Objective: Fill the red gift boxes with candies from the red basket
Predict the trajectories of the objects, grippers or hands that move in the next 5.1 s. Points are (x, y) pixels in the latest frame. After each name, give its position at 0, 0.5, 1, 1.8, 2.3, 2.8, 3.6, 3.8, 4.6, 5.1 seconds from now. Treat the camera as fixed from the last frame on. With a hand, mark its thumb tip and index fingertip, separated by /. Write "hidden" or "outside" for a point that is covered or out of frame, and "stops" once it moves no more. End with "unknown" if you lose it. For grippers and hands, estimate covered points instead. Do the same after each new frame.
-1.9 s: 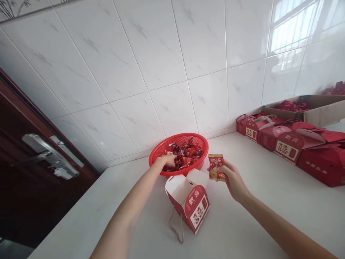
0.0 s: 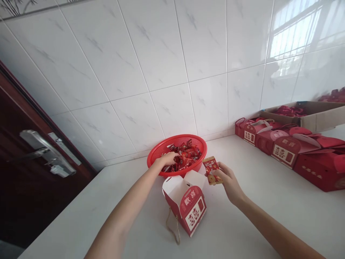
red and gold snack packet: (212, 170) (212, 170) (212, 167) (216, 166) (215, 166) (214, 167) (214, 167) (214, 167) (216, 165) (218, 163)
dark red and white wrapped candy: hidden (177, 154) (183, 149) (210, 167) (209, 167) (210, 168) (209, 169) (210, 169) (211, 169) (214, 169)
red candy with white label: hidden hidden hidden hidden hidden hidden (170, 146) (169, 145) (191, 150) (206, 159)
left hand: (172, 165)/(181, 158) (179, 153)/(175, 157) (184, 146)/(182, 149) (209, 164)/(208, 164) (176, 151)/(177, 151) (172, 161)/(173, 158) (177, 147)/(175, 144) (176, 146)/(174, 144) (196, 149)/(194, 146) (207, 152)/(204, 149)
right hand: (211, 171)/(212, 171) (211, 170)/(213, 172) (212, 165)/(212, 167) (210, 163)/(211, 165) (210, 162)/(212, 167) (210, 164)/(211, 168) (210, 164)/(211, 167) (210, 164)/(212, 167) (210, 164)/(212, 166) (214, 161)/(214, 163)

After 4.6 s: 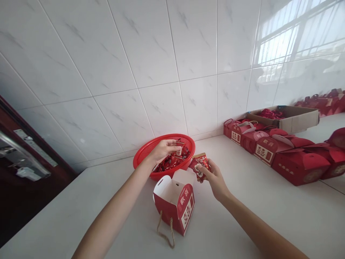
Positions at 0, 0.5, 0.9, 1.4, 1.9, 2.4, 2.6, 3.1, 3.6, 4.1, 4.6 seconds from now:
dark red and white wrapped candy: (197, 168) (200, 169) (201, 171) (201, 170) (201, 170) (201, 170) (203, 168) (201, 172) (202, 172) (202, 172) (198, 177)
red candy with white label: (179, 150) (194, 159) (196, 167) (192, 170) (192, 169) (192, 169) (194, 169) (193, 175) (195, 177) (165, 193) (159, 212)
small orange-red wrapped candy: hidden hidden hidden hidden (177, 152) (174, 149) (172, 174) hidden hidden hidden hidden
left hand: (183, 149)/(182, 146) (194, 152)/(191, 149) (199, 162)/(196, 160) (174, 144)/(175, 144) (175, 158)/(176, 155) (175, 153)/(174, 155) (171, 175)/(175, 173) (190, 172)/(192, 164) (194, 172)/(194, 162) (166, 177)/(168, 174) (196, 175)/(198, 164)
right hand: (197, 163)/(199, 166) (200, 161)/(201, 162) (201, 160)/(201, 162) (196, 167)/(198, 162) (195, 167)/(198, 163) (196, 167)/(198, 162) (196, 168)/(199, 163) (194, 171)/(196, 163) (195, 169)/(196, 163) (196, 169)/(197, 165) (192, 175)/(195, 167)

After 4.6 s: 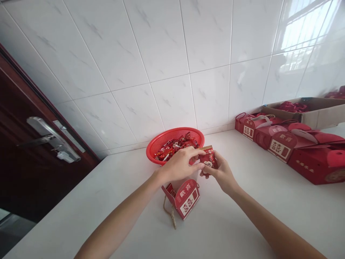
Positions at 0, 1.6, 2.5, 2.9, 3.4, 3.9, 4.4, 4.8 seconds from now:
red gift box with rope handles: (182, 196) (182, 196) (182, 198) (176, 194) (176, 192) (175, 191) (175, 189) (178, 187)
red and gold snack packet: (208, 158) (199, 157) (179, 172) (170, 179) (168, 177) (168, 176) (176, 178) (176, 178)
dark red and white wrapped candy: (206, 166) hidden hidden hidden hidden (179, 188) stops
left hand: (204, 164)/(206, 154) (197, 156)/(198, 147) unknown
right hand: (200, 164)/(203, 158) (202, 162)/(204, 160) (191, 180)/(202, 192) (186, 196)/(189, 186) (190, 195)/(193, 199) (187, 194)/(181, 184) (187, 192)/(181, 180) (188, 186)/(184, 173)

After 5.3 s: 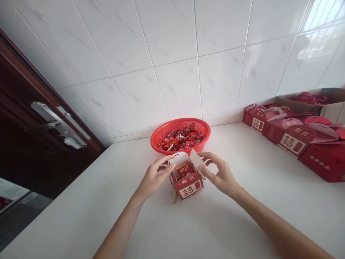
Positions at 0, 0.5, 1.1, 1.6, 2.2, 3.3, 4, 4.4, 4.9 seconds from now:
left hand: (175, 163)/(176, 156) (179, 169)/(181, 162) (177, 175)/(171, 155) (180, 174)/(184, 170) (178, 172)/(184, 171) (177, 171)/(183, 168) (172, 173)/(176, 173) (169, 173)/(166, 184) (163, 170)/(167, 156)
right hand: (199, 166)/(196, 157) (191, 185)/(185, 176) (192, 176)/(186, 176) (198, 165)/(195, 162) (196, 173)/(195, 172) (192, 174)/(189, 172) (190, 176)/(187, 173) (191, 176)/(187, 173) (191, 175)/(188, 170)

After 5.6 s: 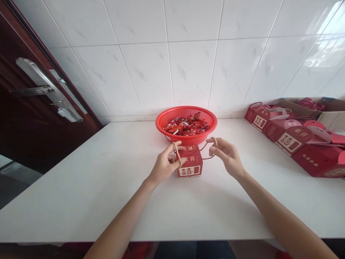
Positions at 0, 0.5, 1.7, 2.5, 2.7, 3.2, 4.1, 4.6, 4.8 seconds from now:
red gift box with rope handles: (189, 161) (189, 165) (193, 163) (196, 162) (197, 163) stops
left hand: (186, 159)/(182, 143) (186, 164)/(185, 145) (185, 156)/(186, 150) (189, 157)/(189, 150) (189, 157)/(190, 151) (191, 160)/(191, 152) (193, 162)/(192, 152) stops
right hand: (210, 147)/(206, 143) (181, 157)/(188, 159) (187, 148)/(191, 145) (195, 139)/(199, 143) (198, 140)/(203, 143) stops

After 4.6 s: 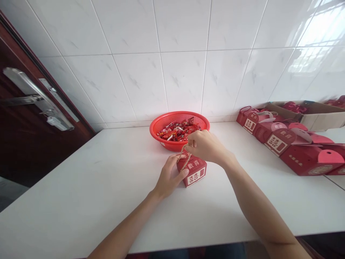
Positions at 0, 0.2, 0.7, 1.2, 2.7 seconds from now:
left hand: (187, 168)/(185, 158) (188, 169)/(185, 156) (188, 169)/(185, 156) (189, 168)/(185, 154) (195, 172)/(190, 155)

